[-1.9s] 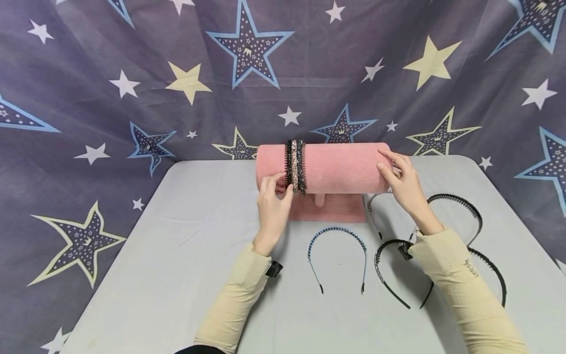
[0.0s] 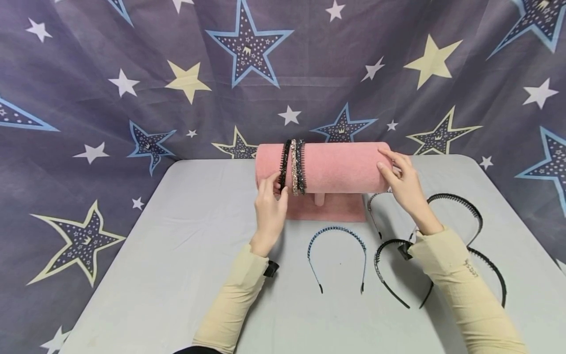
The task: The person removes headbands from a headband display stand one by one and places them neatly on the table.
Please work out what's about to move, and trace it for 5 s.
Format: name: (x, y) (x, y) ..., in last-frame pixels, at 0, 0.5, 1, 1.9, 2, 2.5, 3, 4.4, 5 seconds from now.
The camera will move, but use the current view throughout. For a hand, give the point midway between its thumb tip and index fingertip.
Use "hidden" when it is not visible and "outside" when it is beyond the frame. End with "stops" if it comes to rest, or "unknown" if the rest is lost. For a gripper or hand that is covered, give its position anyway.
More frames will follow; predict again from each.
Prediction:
black toothed headband: (285, 163) (274, 164) (266, 165) (251, 166) (249, 168) (245, 172) (235, 178) (243, 215) (254, 233)
left hand: (277, 180) (268, 180) (259, 181) (245, 180) (243, 180) (230, 183) (216, 186) (213, 208) (225, 222)

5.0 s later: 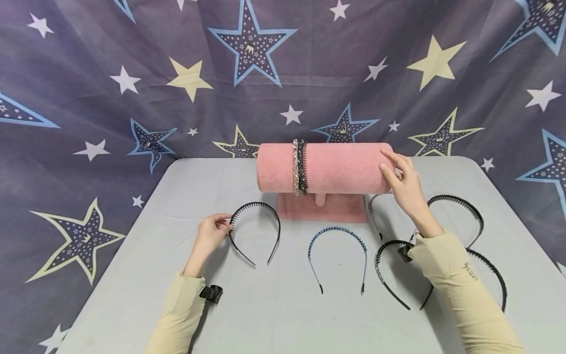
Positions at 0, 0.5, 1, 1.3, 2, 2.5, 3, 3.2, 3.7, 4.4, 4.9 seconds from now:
black toothed headband: (255, 232) (264, 242) (273, 248) (276, 251) (279, 252) stops
left hand: (226, 221) (235, 228) (245, 231) (248, 232) (252, 234) (253, 234) (257, 220) (263, 212) (277, 197) (289, 188) (291, 185)

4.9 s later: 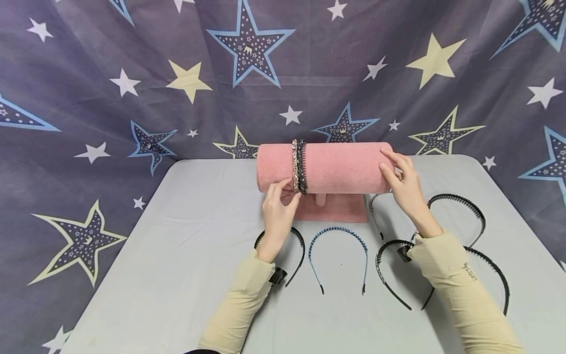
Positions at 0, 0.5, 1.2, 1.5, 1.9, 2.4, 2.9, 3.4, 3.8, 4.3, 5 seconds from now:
gold beaded headband: (295, 165) (295, 165) (287, 165) (276, 165) (262, 165) (254, 166) (245, 170) (237, 176) (232, 180) (235, 183) (236, 188)
left hand: (290, 186) (291, 185) (281, 184) (270, 184) (256, 184) (248, 183) (237, 183) (221, 185) (214, 185) (210, 182) (207, 181)

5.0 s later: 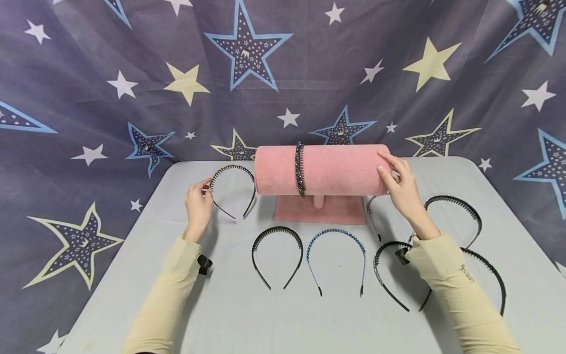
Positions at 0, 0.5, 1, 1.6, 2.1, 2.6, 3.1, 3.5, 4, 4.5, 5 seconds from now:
gold beaded headband: (233, 191) (235, 196) (237, 201) (237, 203) stops
left hand: (205, 184) (206, 184) (209, 187) (211, 189) (211, 191) (212, 193) (215, 190) (220, 187) (228, 187) (241, 189) (269, 189)

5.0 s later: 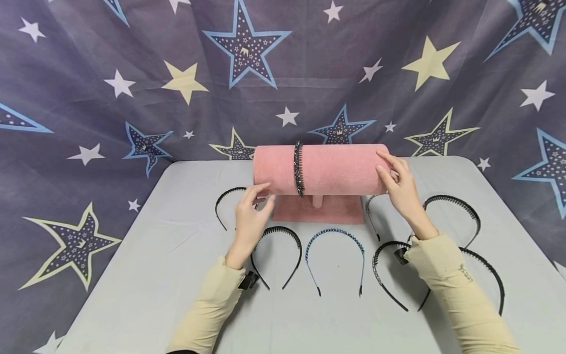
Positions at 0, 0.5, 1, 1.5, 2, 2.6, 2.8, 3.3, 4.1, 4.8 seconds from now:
dark beaded headband: (298, 168) (298, 168) (298, 168) (300, 167) (298, 167) (290, 167) (287, 168) (275, 168) (263, 168) (257, 169)
left hand: (267, 190) (285, 187) (294, 183) (295, 181) (294, 182) (285, 185) (281, 185) (270, 186) (258, 185) (251, 186)

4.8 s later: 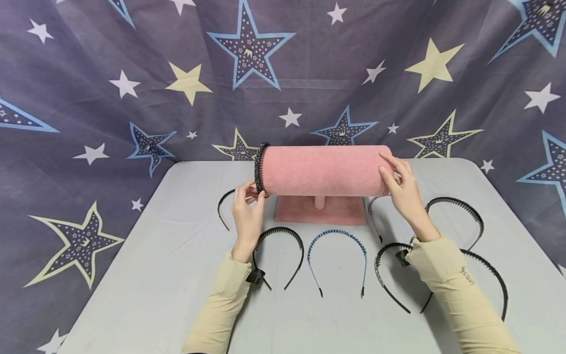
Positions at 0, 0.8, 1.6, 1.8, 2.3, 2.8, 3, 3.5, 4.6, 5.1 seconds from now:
dark beaded headband: (260, 169) (250, 169) (237, 173) (234, 175) (228, 181) (222, 190) (222, 195) (223, 209) (222, 239) (219, 248)
left hand: (253, 186) (240, 184) (220, 186) (217, 188) (207, 192) (195, 194) (193, 196) (191, 199) (195, 220) (193, 229)

